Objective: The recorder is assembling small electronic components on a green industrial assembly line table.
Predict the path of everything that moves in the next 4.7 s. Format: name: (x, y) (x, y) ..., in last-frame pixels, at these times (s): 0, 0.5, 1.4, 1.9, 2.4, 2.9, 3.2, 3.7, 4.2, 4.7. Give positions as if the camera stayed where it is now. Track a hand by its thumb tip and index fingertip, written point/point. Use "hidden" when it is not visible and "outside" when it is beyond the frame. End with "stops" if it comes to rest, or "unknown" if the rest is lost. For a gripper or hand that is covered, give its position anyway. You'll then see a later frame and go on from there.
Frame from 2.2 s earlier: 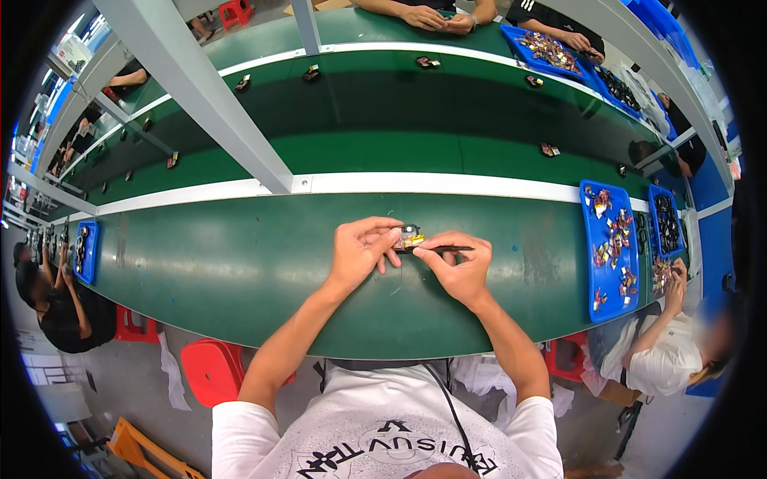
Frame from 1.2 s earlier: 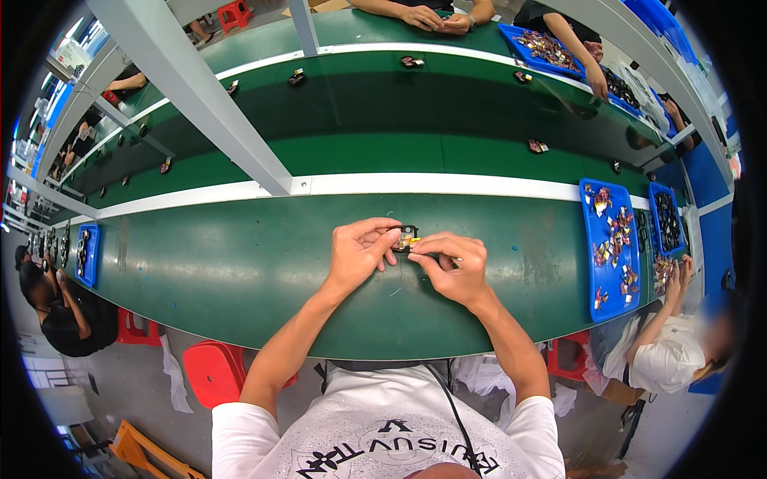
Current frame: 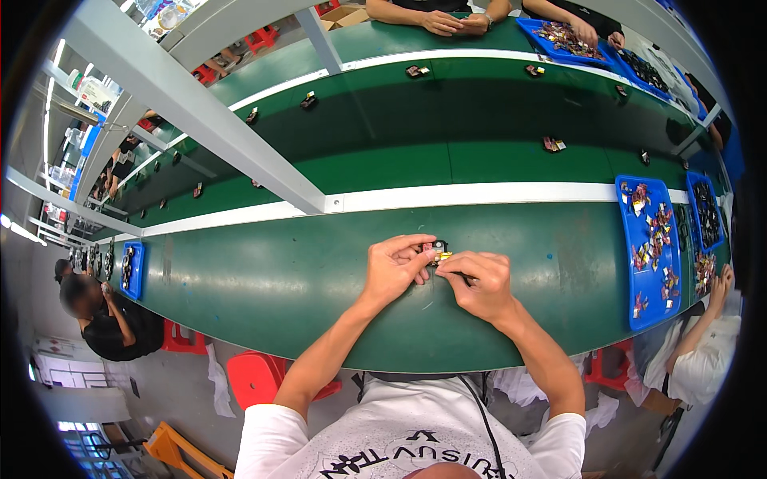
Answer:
black tweezers: (461, 274) (473, 269) (471, 248) (483, 236) (479, 237) (479, 240) (477, 239) (476, 233) (480, 224) (480, 224)
small black electronic module with yellow-taped battery: (437, 253) (422, 260) (389, 154) (338, 184) stops
left hand: (431, 252)/(434, 238) (441, 243)/(444, 234) (400, 145)/(394, 142) (372, 212)/(364, 193) (363, 211)/(358, 193) (369, 208)/(365, 192) (369, 209)/(367, 192) (362, 206)/(360, 191) (358, 208)/(357, 193) (355, 212)/(353, 195)
right hand: (447, 270)/(445, 269) (453, 265)/(453, 268) (457, 247)/(460, 244) (470, 235)/(475, 231) (464, 236)/(469, 231) (462, 239)/(467, 233) (462, 239)/(466, 232) (460, 233)/(466, 227) (463, 224)/(469, 217) (465, 223)/(471, 217)

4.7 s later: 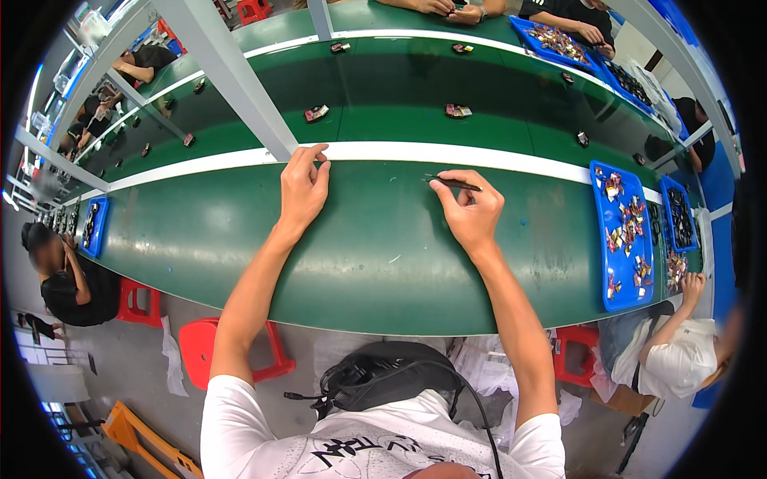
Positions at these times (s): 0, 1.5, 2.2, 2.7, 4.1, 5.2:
black tweezers: (454, 183) (452, 198) (459, 196) (449, 213) (444, 212) (442, 216)
small black electronic module with yellow-taped battery: (458, 111) (434, 107) (403, 182) (393, 183) stops
left hand: (326, 164)/(327, 147) (433, 114)/(423, 113) (400, 190)/(401, 188) (392, 200)/(394, 194) (399, 212)/(400, 198) (395, 205)/(397, 196)
right hand: (438, 181)/(445, 175) (437, 197)/(445, 193) (437, 197)/(443, 193) (426, 217)/(433, 209) stops

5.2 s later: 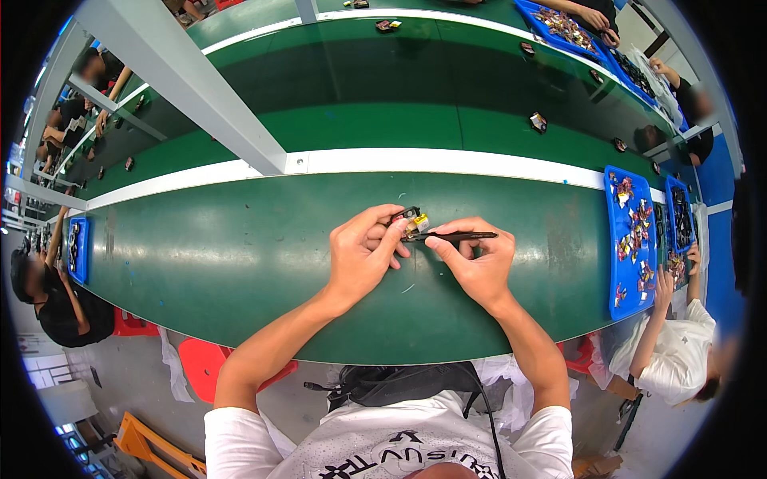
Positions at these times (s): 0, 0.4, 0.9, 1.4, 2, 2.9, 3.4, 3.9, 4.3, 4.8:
left hand: (402, 223)/(402, 210) (404, 225)/(405, 212) (406, 229)/(409, 214) (407, 229)/(414, 219) (405, 230)/(414, 215) (402, 227)/(411, 216) (406, 229)/(418, 213) (415, 231)/(423, 212) (416, 227)/(423, 214) (409, 228)/(417, 214)
right hand: (433, 238)/(441, 227) (432, 238)/(439, 228) (436, 237)/(441, 232) (436, 239)/(442, 233) (433, 244)/(440, 239) (428, 249)/(435, 244) (429, 249)/(435, 246) (432, 247)/(439, 244) (431, 244)/(437, 240) (427, 246)/(431, 243)

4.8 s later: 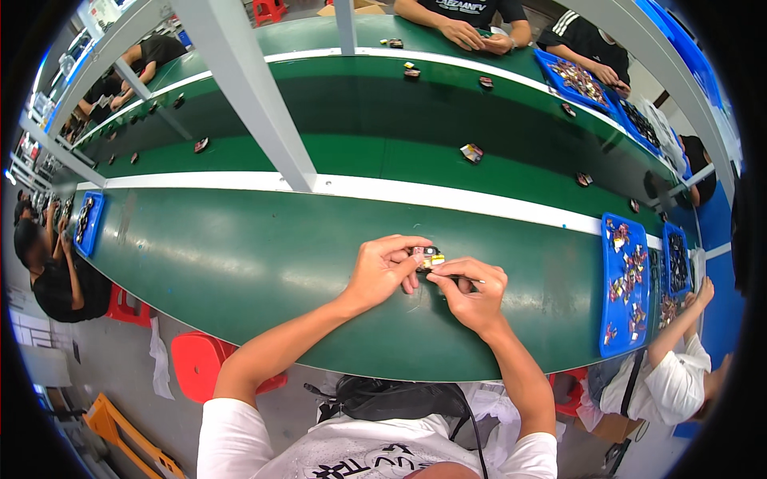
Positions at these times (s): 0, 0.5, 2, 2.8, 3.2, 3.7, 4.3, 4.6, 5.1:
black tweezers: (455, 277) (452, 280) (438, 264) (473, 256) (463, 264) (467, 259) (469, 260) (468, 262) (469, 267)
small black electronic module with yellow-taped battery: (429, 259) (430, 260) (337, 135) stops
small black electronic module with yellow-taped battery: (472, 153) (472, 153) (428, 151) (422, 255) (424, 251) (434, 249) (431, 251) (432, 256) (434, 266)
left hand: (421, 256)/(429, 245) (419, 257)/(427, 247) (422, 142)/(427, 140) (410, 244)/(411, 236) (416, 249)/(416, 239) (418, 253)/(419, 237) (414, 252)/(417, 238) (413, 253)/(417, 240) (417, 258)/(425, 255)
right hand: (435, 273)/(440, 271) (434, 275)/(437, 274) (426, 262)/(433, 261) (451, 260)/(459, 251) (441, 265)/(448, 260) (443, 261)/(448, 256) (443, 263)/(448, 258) (442, 266)/(447, 260) (442, 271)/(449, 266)

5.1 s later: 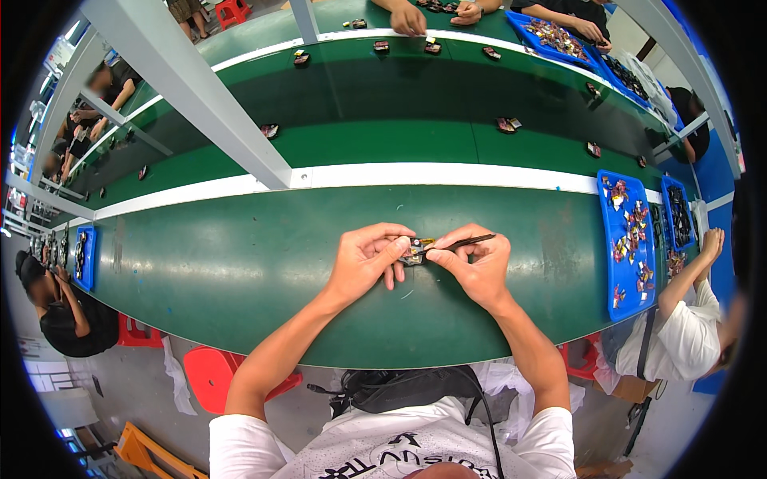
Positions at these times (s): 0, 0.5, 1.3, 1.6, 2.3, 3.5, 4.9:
black tweezers: (459, 243) (456, 250) (454, 252) (456, 250) (450, 252) (444, 269) (434, 250)
small black electronic module with yellow-taped battery: (415, 250) (418, 251) (417, 247) (416, 247) (410, 242) (409, 247) (289, 140)
small black electronic module with yellow-taped battery: (508, 125) (508, 125) (508, 125) (508, 125) (508, 125) (508, 125) (412, 129)
left hand: (403, 240)/(412, 236) (404, 245)/(417, 236) (402, 244)/(413, 230) (403, 243)/(412, 229) (398, 236)/(408, 225) (404, 245)/(407, 234) (402, 121)/(395, 123)
right hand: (432, 251)/(437, 245) (429, 255)/(434, 251) (427, 254)/(433, 247) (428, 254)/(435, 247) (426, 255)/(432, 247) (418, 262)/(421, 261) (422, 249)/(429, 246)

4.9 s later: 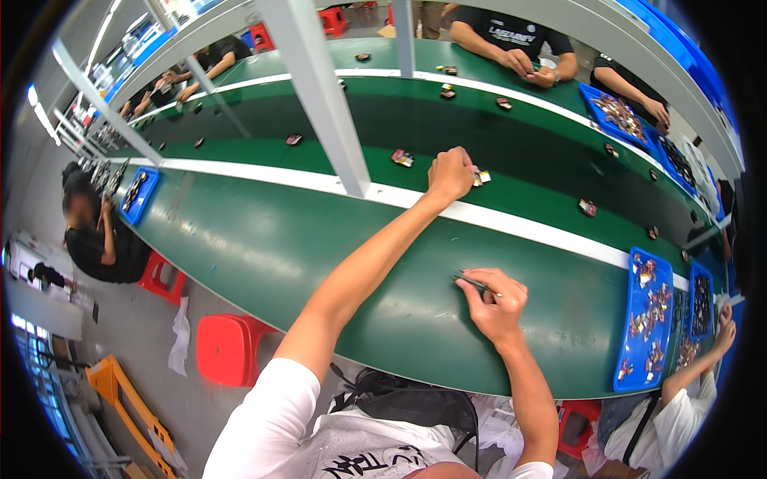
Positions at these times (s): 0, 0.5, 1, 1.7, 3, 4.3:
black tweezers: (475, 283) (484, 282) (482, 281) (495, 276) stops
small black electronic module with yellow-taped battery: (479, 177) (435, 249) (431, 250) (446, 248) (459, 251) hidden
left hand: (472, 168)/(466, 168) (441, 237)/(446, 245) (444, 245)/(453, 245) (443, 254)/(450, 247) (452, 267)/(459, 252) unknown

